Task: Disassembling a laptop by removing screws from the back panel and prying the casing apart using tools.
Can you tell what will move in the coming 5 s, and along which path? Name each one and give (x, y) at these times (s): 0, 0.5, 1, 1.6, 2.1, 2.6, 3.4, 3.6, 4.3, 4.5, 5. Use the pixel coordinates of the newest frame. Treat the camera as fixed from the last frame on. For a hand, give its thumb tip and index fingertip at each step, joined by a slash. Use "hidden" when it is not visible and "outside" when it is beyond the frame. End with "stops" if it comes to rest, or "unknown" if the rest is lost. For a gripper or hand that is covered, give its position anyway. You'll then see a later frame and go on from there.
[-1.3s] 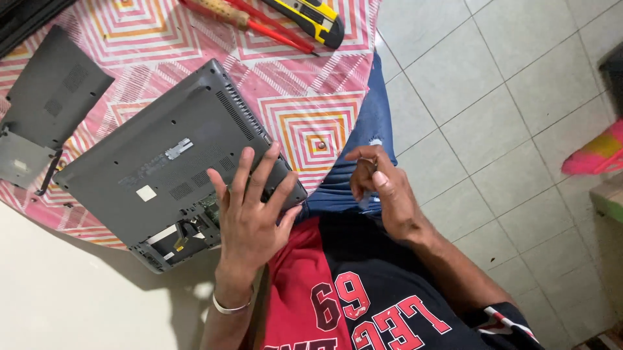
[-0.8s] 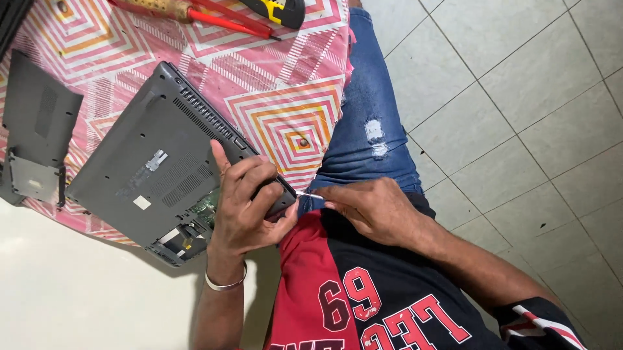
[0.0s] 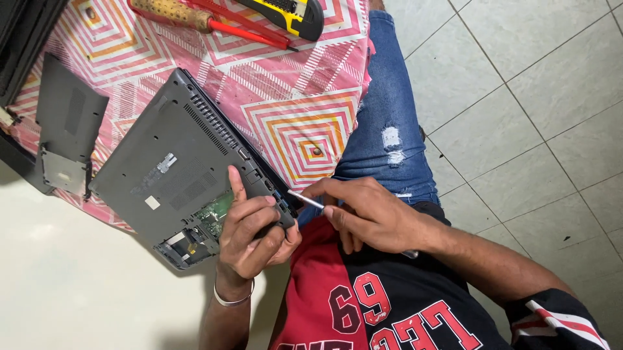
dark gray laptop: (190, 173) (183, 178) (174, 182) (164, 192) (157, 202) (152, 192) (150, 191) (154, 192) (155, 191) (156, 194) (159, 185)
small screwdriver with clear handle: (350, 223) (318, 210) (302, 199) (294, 203) (293, 214) (294, 214) (289, 219) (284, 217) (283, 207) (277, 204) (275, 201)
left hand: (294, 219)/(281, 233) (289, 239)/(269, 254) (292, 236)/(263, 217) (266, 232)/(195, 197) (249, 252)/(183, 206) (247, 244)/(192, 199) (242, 248)/(186, 200) (244, 245)/(192, 198) (245, 240)/(202, 194) (244, 238)/(206, 195) (186, 129)/(161, 102)
right hand: (327, 205)/(296, 194) (276, 178)/(257, 178) (263, 188)/(256, 185) (251, 180)/(247, 207) (259, 211)/(232, 211) (259, 202)/(232, 199) (252, 208)/(220, 192) (246, 201)/(222, 191) (235, 189)/(214, 178) (227, 180)/(220, 184) (224, 172)/(221, 180)

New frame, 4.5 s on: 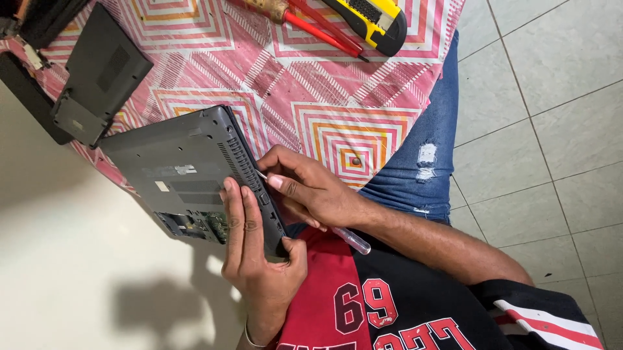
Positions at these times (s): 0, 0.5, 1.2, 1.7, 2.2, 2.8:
dark gray laptop: (195, 180) (203, 174) (201, 167) (207, 170) (203, 173) (197, 177)
small screwdriver with clear handle: (314, 212) (313, 209) (320, 213) (327, 218) (309, 205) (306, 206)
left hand: (272, 238)/(245, 190) (241, 121)/(222, 90) (241, 144)/(218, 99) (238, 144)/(230, 104) (227, 132)/(238, 120) (220, 145)/(226, 119)
right hand: (270, 179)/(260, 181) (269, 172)/(261, 176) (270, 166)/(261, 165) (269, 168)/(257, 162) (267, 167)/(252, 157) (264, 167)/(250, 154)

